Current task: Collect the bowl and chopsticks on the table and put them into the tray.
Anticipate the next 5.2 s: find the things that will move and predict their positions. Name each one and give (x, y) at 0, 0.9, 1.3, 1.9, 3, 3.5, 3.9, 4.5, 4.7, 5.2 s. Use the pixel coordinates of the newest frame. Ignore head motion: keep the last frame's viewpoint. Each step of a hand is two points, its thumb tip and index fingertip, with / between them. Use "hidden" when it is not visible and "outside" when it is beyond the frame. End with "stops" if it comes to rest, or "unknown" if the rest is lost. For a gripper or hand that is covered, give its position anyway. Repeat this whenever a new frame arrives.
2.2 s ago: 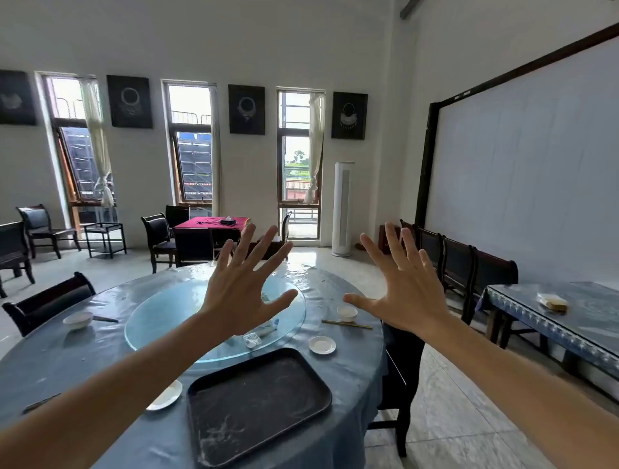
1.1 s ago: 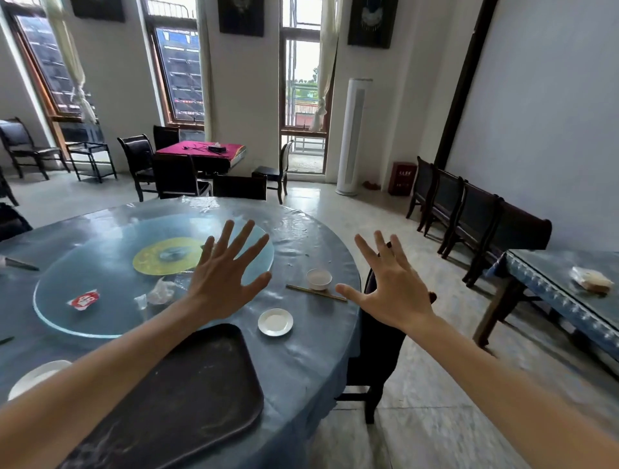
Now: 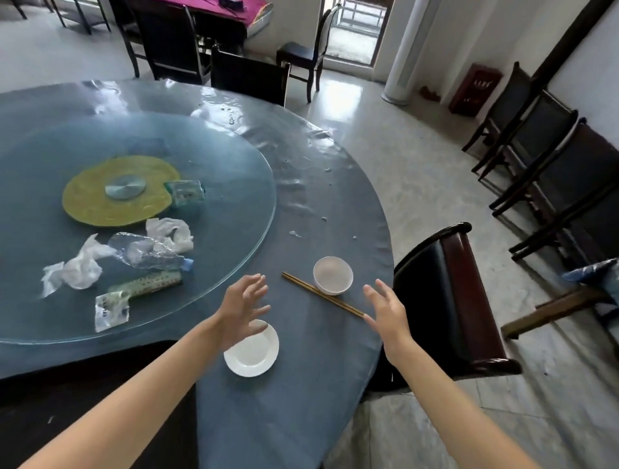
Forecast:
white bowl: (333, 276) (337, 277) (350, 275) (347, 275) outside outside hidden hidden hidden hidden
pair of wooden chopsticks: (324, 296) (326, 293) (324, 298) (310, 303) outside hidden hidden hidden hidden hidden
left hand: (262, 278)/(271, 279) (311, 275)/(308, 285) (317, 276)/(309, 286) (295, 281)/(302, 281) outside unknown
right hand: (365, 289)/(375, 281) (354, 283)/(351, 273) (365, 282)/(364, 273) (362, 283)/(361, 274) outside outside unknown

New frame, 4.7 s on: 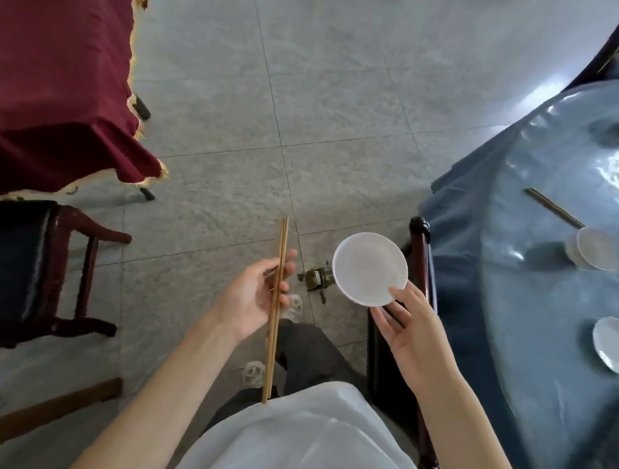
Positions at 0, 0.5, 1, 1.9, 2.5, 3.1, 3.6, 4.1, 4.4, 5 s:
white bowl: (369, 269) (429, 141) (496, 126) outside (601, 249) (596, 250) (602, 247) outside (609, 134) outside
white bowl: (595, 250) (595, 250) (595, 250) (595, 250) hidden hidden hidden hidden (601, 136) outside
pair of wooden chopsticks: (276, 309) (350, 152) (435, 100) (566, 180) (575, 215) (575, 223) (586, 202) (591, 151) (583, 89) (611, 19)
left hand: (283, 263)/(302, 257) (369, 119)/(383, 126) (467, 82)/(473, 99) (583, 190)/(589, 195) (581, 220)/(584, 219) (576, 224)/(581, 224) (601, 211)/(594, 208) (616, 163)/(611, 162) (610, 97)/(601, 100) outside
right hand: (389, 290)/(390, 272) (439, 159)/(445, 151) (501, 137)/(511, 136) (614, 240)/(618, 247) (600, 253)/(605, 261) (599, 257)/(597, 266) (598, 252)/(610, 263) (618, 208)/outside (602, 136)/(615, 145) outside

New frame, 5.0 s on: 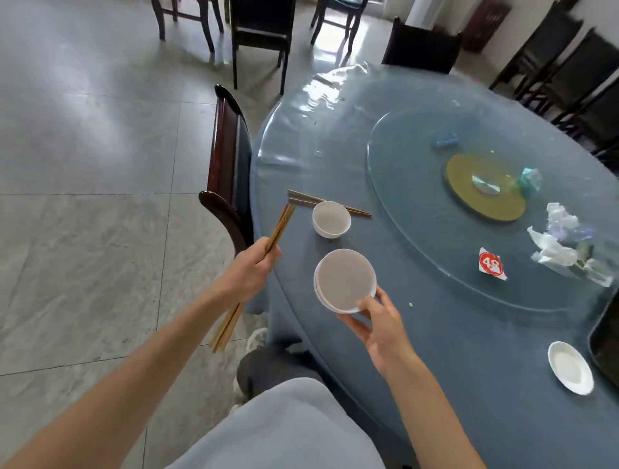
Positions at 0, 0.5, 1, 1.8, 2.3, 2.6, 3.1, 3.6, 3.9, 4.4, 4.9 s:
white bowl: (345, 280) (342, 226) (338, 212) (334, 215) (334, 216) (335, 212) (354, 245) (331, 330) (316, 463) outside outside
white bowl: (341, 285) (340, 234) (333, 219) hidden hidden hidden hidden (326, 329) (313, 453) outside outside
white bowl: (331, 219) (331, 219) hidden hidden hidden hidden hidden (318, 322) (304, 440) outside outside
pair of wooden chopsticks: (253, 278) (259, 201) (294, 184) (335, 202) (338, 195) (323, 188) (314, 189) (278, 241) (274, 317) outside outside
left hand: (280, 247)/(276, 260) (279, 190)/(281, 192) (310, 180)/(311, 184) (341, 209)/(340, 201) (343, 198)/(339, 196) (341, 189)/(336, 194) (348, 187)/(337, 186) (317, 250)/(302, 238) (316, 339)/(300, 321) outside outside
right hand: (358, 307)/(358, 284) (349, 243)/(357, 229) (342, 223)/(350, 221) (339, 227)/(347, 225) (333, 227)/(348, 223) (335, 225)/(351, 220) (349, 261)/(361, 254) (306, 349)/(314, 344) outside outside outside

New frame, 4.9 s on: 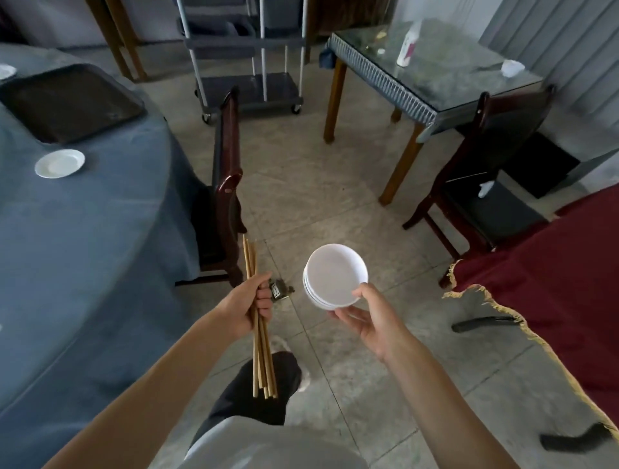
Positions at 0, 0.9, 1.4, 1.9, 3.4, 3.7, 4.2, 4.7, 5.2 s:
white bowl: (337, 276) (361, 116) (324, 71) (251, 49) (49, 100) (44, 108) stops
white bowl: (332, 280) (359, 124) hidden hidden hidden hidden hidden hidden hidden
white bowl: (327, 285) (356, 126) hidden hidden hidden hidden hidden hidden hidden
pair of wooden chopsticks: (258, 317) (319, 140) (305, 93) (242, 67) (95, 99) (96, 107) (73, 86) (63, 85) (45, 58)
left hand: (273, 275)/(259, 289) (320, 123)/(316, 123) (298, 82)/(298, 81) (231, 60)/(232, 60) (72, 110)/(81, 101) (74, 119)/(81, 109) (48, 86)/(68, 90) (81, 100)/(69, 99) (70, 81)/(76, 72)
right hand: (351, 295)/(346, 288) (371, 126)/(366, 130) (335, 79)/(329, 79) (263, 55)/(257, 58) (57, 96)/(49, 106) (56, 103)/(45, 113) (36, 74)/(26, 79) (65, 82)/(75, 89) (33, 53)/(60, 55)

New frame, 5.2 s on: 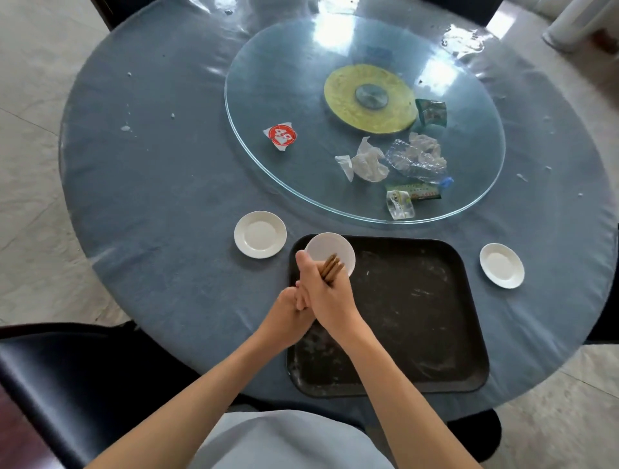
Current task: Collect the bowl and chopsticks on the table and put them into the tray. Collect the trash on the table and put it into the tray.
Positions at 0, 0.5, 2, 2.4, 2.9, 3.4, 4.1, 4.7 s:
pair of wooden chopsticks: (324, 276) (384, 314) (364, 314) stops
small white saucer: (260, 234) (260, 234) (260, 234) (260, 234) (260, 234) (259, 233) (368, 185) (516, 240)
left hand: (316, 298)/(318, 313) (392, 318)/(395, 312) (361, 314)/(350, 294) (370, 308)/(369, 284) (248, 222)/(234, 206) (235, 240)/(236, 227) (343, 183)/(344, 168) (483, 239)/(488, 229)
right hand: (297, 253)/(309, 296) (378, 259)/(377, 277) (371, 318)/(371, 304) (385, 290)/(382, 279) (319, 198)/(312, 193) (280, 218)/(274, 214) (391, 184)/(389, 174) (537, 244)/(532, 236)

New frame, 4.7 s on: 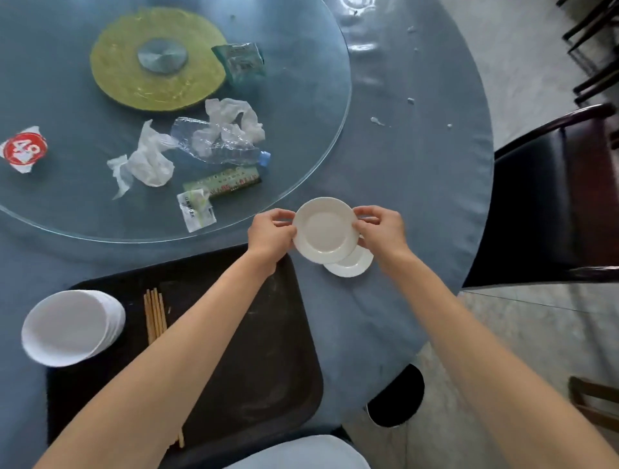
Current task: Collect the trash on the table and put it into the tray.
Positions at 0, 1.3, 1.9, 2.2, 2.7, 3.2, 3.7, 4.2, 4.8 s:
small white saucer: (325, 230) (339, 251) (244, 318) (178, 363) (142, 395) (139, 400) (129, 408) stops
small white saucer: (350, 260) (341, 252) (236, 330) (157, 382) (110, 419) (96, 427) hidden hidden hidden
crumpled white tissue: (233, 121) (233, 121) (233, 121) (233, 121) (233, 121) (233, 121) (233, 121) (233, 121) (222, 132)
left hand: (292, 235)/(297, 220) (317, 243)/(316, 232) (198, 340)/(190, 324) (110, 410)/(103, 394) (70, 452)/(59, 444) (39, 438)/(49, 437) (17, 211)/(15, 177) (162, 175)/(141, 130) (157, 160)/(152, 156)
right hand: (355, 227)/(349, 217) (371, 257)/(369, 245) (267, 312)/(262, 297) (178, 357)/(177, 342) (130, 392)/(127, 376) (110, 383)/(118, 369) (148, 207)/(168, 182) (215, 117)/(215, 95) (221, 123)/(227, 122)

